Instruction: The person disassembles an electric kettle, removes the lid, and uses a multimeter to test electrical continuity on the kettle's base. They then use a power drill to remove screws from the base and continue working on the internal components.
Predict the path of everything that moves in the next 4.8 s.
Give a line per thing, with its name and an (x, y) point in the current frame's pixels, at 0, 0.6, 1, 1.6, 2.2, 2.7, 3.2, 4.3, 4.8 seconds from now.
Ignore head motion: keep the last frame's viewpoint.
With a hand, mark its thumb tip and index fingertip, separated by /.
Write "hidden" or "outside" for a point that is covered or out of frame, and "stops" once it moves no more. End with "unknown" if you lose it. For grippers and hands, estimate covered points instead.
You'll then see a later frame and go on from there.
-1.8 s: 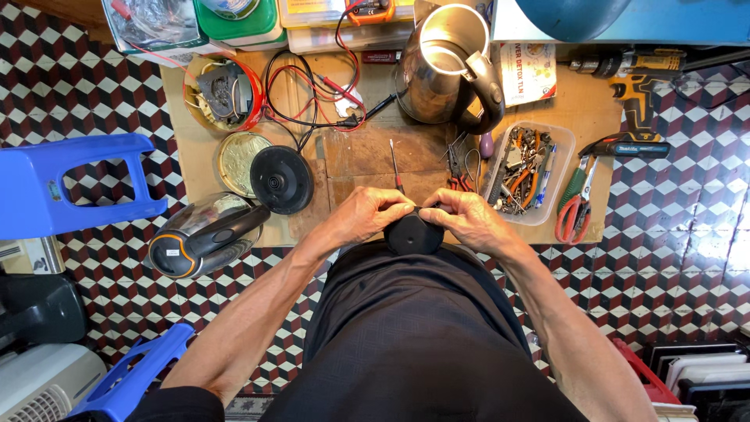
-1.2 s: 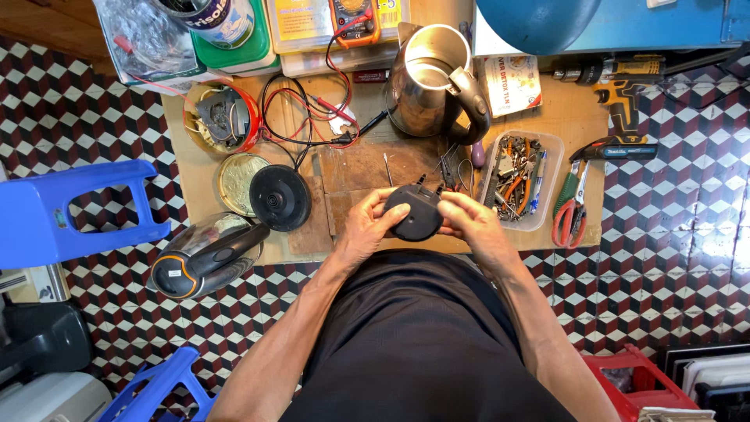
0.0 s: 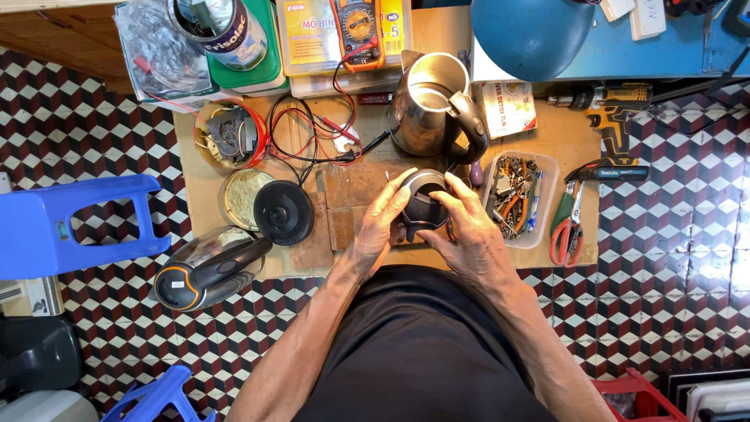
round black kettle lid: (424, 200) (425, 202) (427, 202) (423, 196) (447, 196) (448, 198) (451, 197) (441, 69) (442, 76)
left hand: (404, 189)/(419, 171) (407, 190)/(422, 176) (408, 191)/(422, 176) (425, 217)/(413, 183) (442, 224)/(439, 191) (446, 224)/(441, 191) (446, 223)/(443, 190) (432, 77)/(415, 64) (433, 82)/(417, 72)
right hand: (422, 236)/(436, 190) (422, 237)/(435, 193) (423, 237)/(435, 195) (434, 232)/(450, 194) (464, 204)/(441, 197) (465, 202)/(448, 193) (468, 203)/(452, 193) (483, 151)/(497, 129) (457, 120)/(476, 93)

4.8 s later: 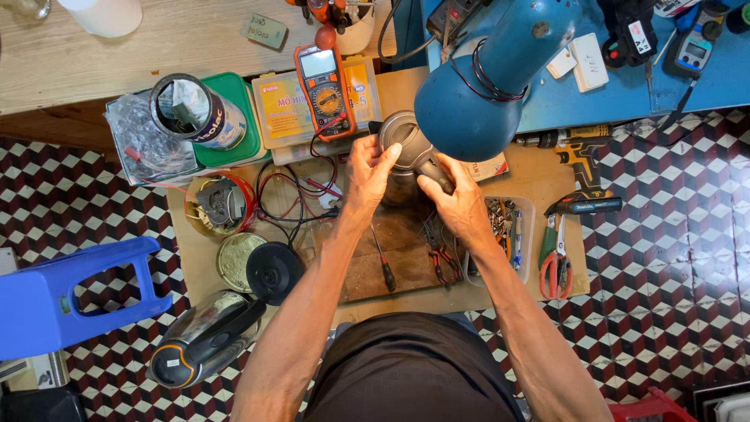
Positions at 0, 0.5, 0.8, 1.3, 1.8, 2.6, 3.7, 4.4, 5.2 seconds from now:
round black kettle lid: (405, 141) (397, 147) (407, 141) (407, 148) (358, 247) (383, 264) (383, 257) (380, 260) (373, 264)
steel kettle with black handle: (405, 168) (402, 171) (405, 169) (404, 183) (364, 259) (384, 268) (382, 263) (378, 266) (374, 267)
left hand: (397, 148)/(383, 138) (395, 155)/(368, 136) (421, 162)/(405, 102) (425, 163)/(394, 107) (381, 262)/(341, 212) (388, 301)/(376, 242) (394, 289)/(398, 245) (394, 286)/(385, 234) (390, 288)/(382, 239)
right hand: (423, 182)/(438, 154) (420, 178)/(428, 148) (421, 177)/(429, 156) (425, 183)/(434, 180) (387, 271)/(392, 265) (418, 276)/(423, 253) (413, 259)/(416, 257) (415, 257)/(415, 256) (405, 279)/(415, 258)

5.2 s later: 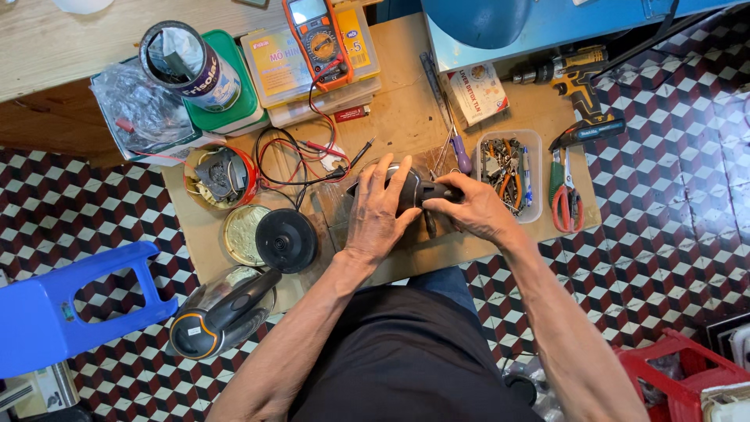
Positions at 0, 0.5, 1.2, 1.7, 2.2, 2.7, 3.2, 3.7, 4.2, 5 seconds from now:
left hand: (417, 215)/(407, 158) (417, 200)/(407, 159) (427, 190)/(414, 172) (425, 167)/(416, 165) (423, 157)/(414, 165) (410, 162)/(400, 149) (437, 147)/(429, 120) (376, 200)/(352, 181) (386, 200)/(360, 178) (410, 229)/(384, 191)
right hand: (431, 206)/(436, 190) (426, 208)/(441, 195) (429, 204)/(439, 196) (430, 203)/(442, 191) (436, 219)/(437, 188) (438, 216)/(438, 193) (447, 217)/(444, 196) (445, 214)/(451, 174) (437, 200)/(429, 176) (417, 240)/(425, 206)

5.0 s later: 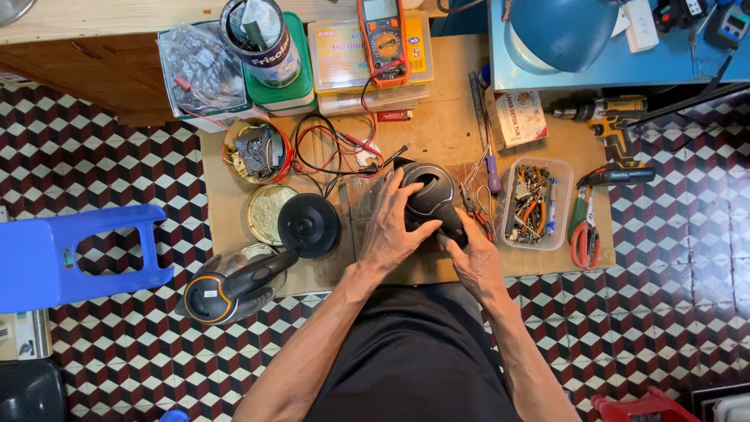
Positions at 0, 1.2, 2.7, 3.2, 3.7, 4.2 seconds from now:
left hand: (437, 226)/(419, 185) (437, 222)/(410, 161) (418, 243)/(383, 181) (403, 243)/(373, 200) (364, 255)/(360, 260) (317, 242)/(324, 249)
right hand: (441, 238)/(453, 206) (440, 241)/(448, 210) (457, 234)/(451, 235) (486, 226)/(459, 230) (446, 252)/(456, 235) (435, 246)/(448, 235)

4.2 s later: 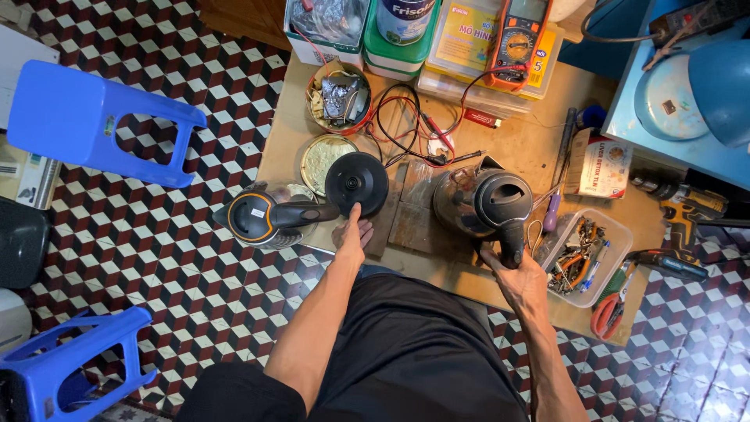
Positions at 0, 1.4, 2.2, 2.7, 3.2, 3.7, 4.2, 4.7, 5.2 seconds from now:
round black kettle lid: (504, 199) (533, 193) (468, 205) (482, 211) (472, 209) (489, 203) stops
steel kettle with black handle: (483, 206) (503, 201) (453, 214) (463, 217) (457, 214) (467, 208) stops
round black kettle power base: (356, 185) (419, 217) hidden hidden hidden hidden hidden hidden hidden
left hand: (359, 206)/(360, 216) (393, 209)/(373, 197) (421, 242)/(416, 231) (434, 244)/(418, 224) (422, 244)/(421, 225) (397, 205)/(402, 202) (659, 265)/(658, 268) (713, 315)/(704, 326) outside
right hand: (484, 254)/(497, 249) (526, 258)/(529, 258) (484, 259)/(493, 251) (504, 252)/(514, 253) (507, 266)/(515, 247) (554, 280)/(549, 272) (664, 330)/(675, 291) (689, 336)/(667, 325) outside

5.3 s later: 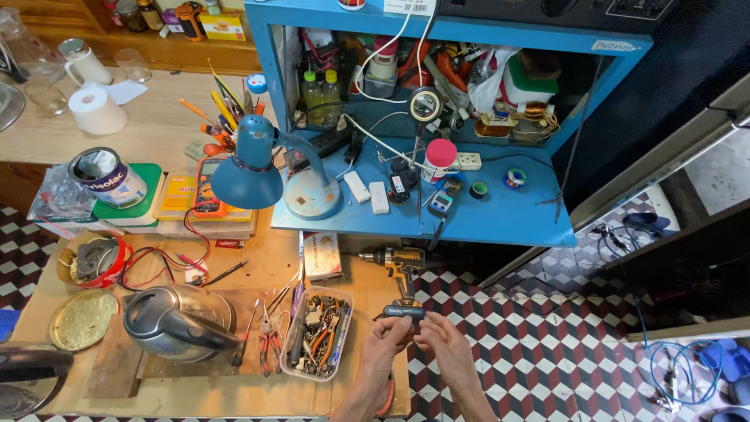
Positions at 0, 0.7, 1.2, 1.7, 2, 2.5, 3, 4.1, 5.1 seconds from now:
black analog multimeter with leads: hidden hidden hidden hidden hidden hidden hidden (568, 183) outside
left hand: (402, 324)/(403, 328) (448, 257)/(446, 252) (437, 206)/(433, 202) (377, 127)/(373, 127) (373, 130)/(371, 130) (380, 138)/(379, 139) (395, 144)/(393, 143) (607, 198)/(550, 158) outside
right hand: (422, 332)/(428, 317) (472, 228)/(461, 228) (480, 103)/(469, 111) (369, 72)/(363, 78) (338, 57)/(333, 62) (354, 49)/(346, 54) (433, 40)/(422, 43) (590, 212)/(568, 165) outside

